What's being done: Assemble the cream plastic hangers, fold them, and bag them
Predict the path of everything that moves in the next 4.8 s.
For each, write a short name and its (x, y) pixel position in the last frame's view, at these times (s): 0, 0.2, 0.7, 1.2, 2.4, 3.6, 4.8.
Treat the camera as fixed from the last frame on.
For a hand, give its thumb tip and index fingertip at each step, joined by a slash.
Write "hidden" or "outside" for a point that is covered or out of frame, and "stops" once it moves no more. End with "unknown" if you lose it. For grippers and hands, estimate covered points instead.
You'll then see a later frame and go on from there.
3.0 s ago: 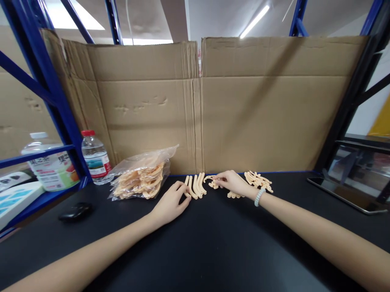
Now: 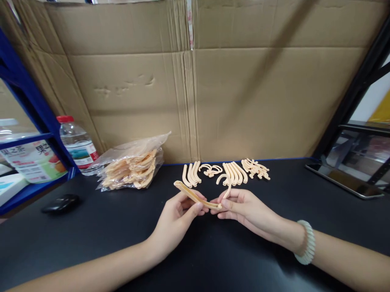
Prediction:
cream hanger arm: (195, 197) (194, 199) (195, 201) (195, 201) (187, 193) (190, 198) (192, 208)
cream hanger hook: (227, 182) (225, 181) (226, 183) (218, 188) (206, 185) (213, 189) (215, 188)
cream hanger arm: (228, 173) (228, 173) (228, 173) (228, 173) (226, 179) (224, 193) (235, 204)
left hand: (206, 202)/(205, 200) (205, 203)/(204, 201) (208, 210)/(206, 207) (216, 214)/(207, 206) (213, 209)/(207, 204) (215, 215)/(210, 213) (183, 206)/(184, 207)
right hand: (221, 201)/(220, 204) (220, 203)/(220, 206) (217, 205)/(219, 207) (213, 210)/(212, 213) (231, 181)/(223, 181) (213, 220)/(218, 217) (241, 205)/(244, 204)

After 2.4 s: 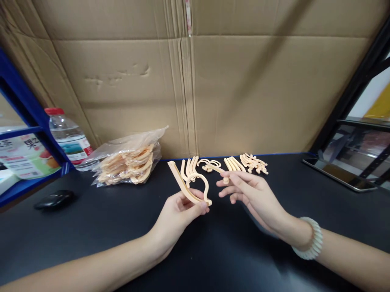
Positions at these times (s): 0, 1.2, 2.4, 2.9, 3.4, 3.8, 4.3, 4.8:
cream hanger arm: (185, 188) (188, 193) (190, 202) (187, 201) stops
cream hanger hook: (204, 180) (211, 184) stops
cream hanger arm: (224, 174) (222, 187) (233, 199) stops
cream hanger arm: (183, 170) (183, 170) (183, 170) (183, 170) (183, 170) (180, 173) (173, 170) (185, 208)
cream hanger hook: (215, 162) (215, 162) (215, 162) (215, 162) (215, 162) (213, 165) (228, 142) (233, 192)
left hand: (211, 204)/(205, 198) (213, 209)/(208, 207) (181, 201)/(182, 202) (177, 187)/(179, 186) (176, 183)/(177, 183) (185, 169)/(182, 165) (182, 165)/(180, 161) (199, 199)/(192, 195)
right hand: (229, 176)/(222, 176) (212, 214)/(216, 212) (239, 199)/(242, 198) (238, 179)/(236, 181) (234, 172)/(232, 177) (213, 166)/(211, 167) (226, 143)/(224, 144) (233, 180)/(226, 185)

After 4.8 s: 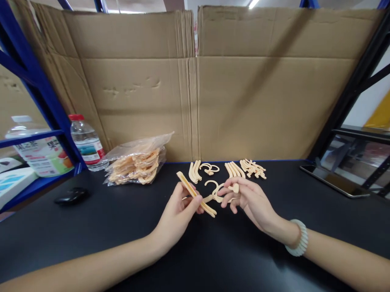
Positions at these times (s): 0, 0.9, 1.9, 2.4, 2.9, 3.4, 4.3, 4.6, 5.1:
cream hanger arm: (195, 194) (191, 205) (198, 219) (196, 201) (190, 196) (187, 194) (187, 198) (192, 204) (194, 207)
cream hanger hook: (232, 189) (227, 193) (225, 188) (223, 184) (215, 182) (213, 179) (202, 186) (208, 199) (209, 207)
cream hanger arm: (230, 170) (230, 170) (230, 170) (230, 170) (230, 173) (234, 173) (228, 180) (229, 188) (227, 193)
left hand: (202, 196)/(196, 194) (210, 208)/(202, 208) (215, 220)/(208, 223) (215, 209)/(205, 203) (217, 211)/(213, 208) (214, 206)/(210, 203) (215, 210)/(211, 206) (220, 217)/(216, 217) (222, 223)/(219, 224)
right hand: (232, 181)/(226, 186) (220, 204)/(222, 202) (219, 209)/(225, 212) (219, 211)/(221, 212) (232, 179)/(227, 175) (232, 173)/(228, 174) (223, 200)/(219, 194) (219, 210)/(217, 206) (219, 220)/(218, 218)

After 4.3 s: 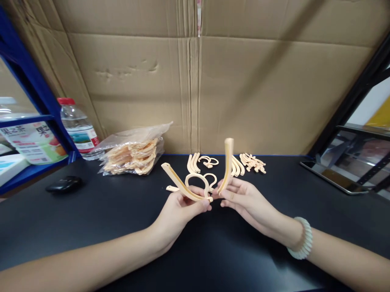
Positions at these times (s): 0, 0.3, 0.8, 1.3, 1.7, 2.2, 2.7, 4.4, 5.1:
cream hanger arm: (184, 189) (188, 196) (191, 198) (187, 191) (179, 176) (187, 198) (189, 192) (194, 189) (194, 189)
cream hanger hook: (200, 177) (206, 191) (207, 199) (213, 179) (210, 154) (207, 173) (209, 172) stops
cream hanger arm: (228, 171) (229, 180) (227, 185) (231, 184) (234, 181) (231, 196) (231, 191) (233, 187) (233, 187)
left hand: (213, 202)/(209, 197) (217, 209)/(213, 209) (220, 216)/(216, 216) (215, 206)/(212, 206) (195, 180)/(193, 179) (182, 199)/(182, 197) (184, 191)/(187, 191) (179, 176)/(182, 175) (189, 162)/(187, 159)
right hand: (221, 192)/(218, 186) (217, 202)/(215, 198) (217, 212)/(215, 210) (213, 210)/(212, 207) (235, 183)/(240, 181) (234, 198)/(238, 195) (235, 191)/(241, 190) unknown

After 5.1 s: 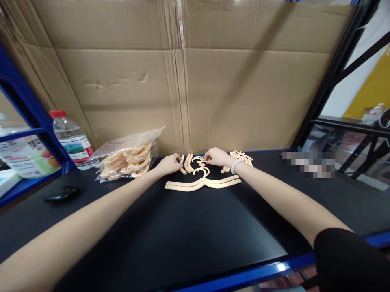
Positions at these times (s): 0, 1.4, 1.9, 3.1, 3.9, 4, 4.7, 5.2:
cream hanger arm: (182, 165) (184, 177) (181, 176) (176, 185) (174, 183) (174, 182) (173, 179) (171, 180)
cream hanger hook: (200, 160) (215, 161) (220, 152) (195, 158) (194, 157) (194, 157) (188, 158) (183, 160)
left hand: (183, 164)/(181, 161) (192, 176)/(187, 180) (198, 190)/(187, 183) (199, 196)/(193, 195) (198, 194)/(191, 194) (199, 193)/(192, 194) (199, 190)/(195, 190) (198, 189)/(199, 190)
right hand: (202, 162)/(206, 162) (206, 169)/(208, 160) (206, 177)/(209, 177) (199, 190)/(202, 194) (195, 188)/(200, 192) (195, 188)/(200, 192) (197, 185)/(196, 188) (222, 169)/(219, 171)

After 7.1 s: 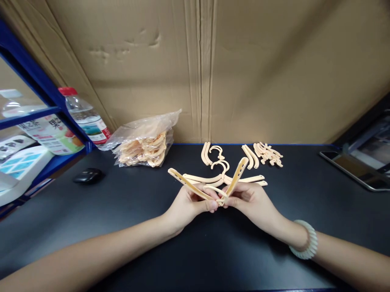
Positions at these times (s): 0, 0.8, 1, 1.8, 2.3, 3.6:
cream hanger arm: (191, 187) (191, 183) (187, 176) (203, 198) (205, 191) (207, 183)
cream hanger hook: (216, 191) (217, 169) (212, 161) (232, 164) (221, 166) (224, 162)
cream hanger arm: (235, 180) (244, 179) (239, 190) (247, 191) (246, 191) (247, 186)
left hand: (224, 206)/(221, 202) (220, 193)/(214, 190) (213, 187)/(205, 186) (198, 192)/(198, 191) (196, 190)/(198, 191) (198, 183)/(205, 179)
right hand: (221, 201)/(220, 199) (227, 191)/(228, 187) (250, 185)/(251, 182) (264, 188)/(261, 192) (266, 187)/(260, 188) (264, 185)/(255, 173)

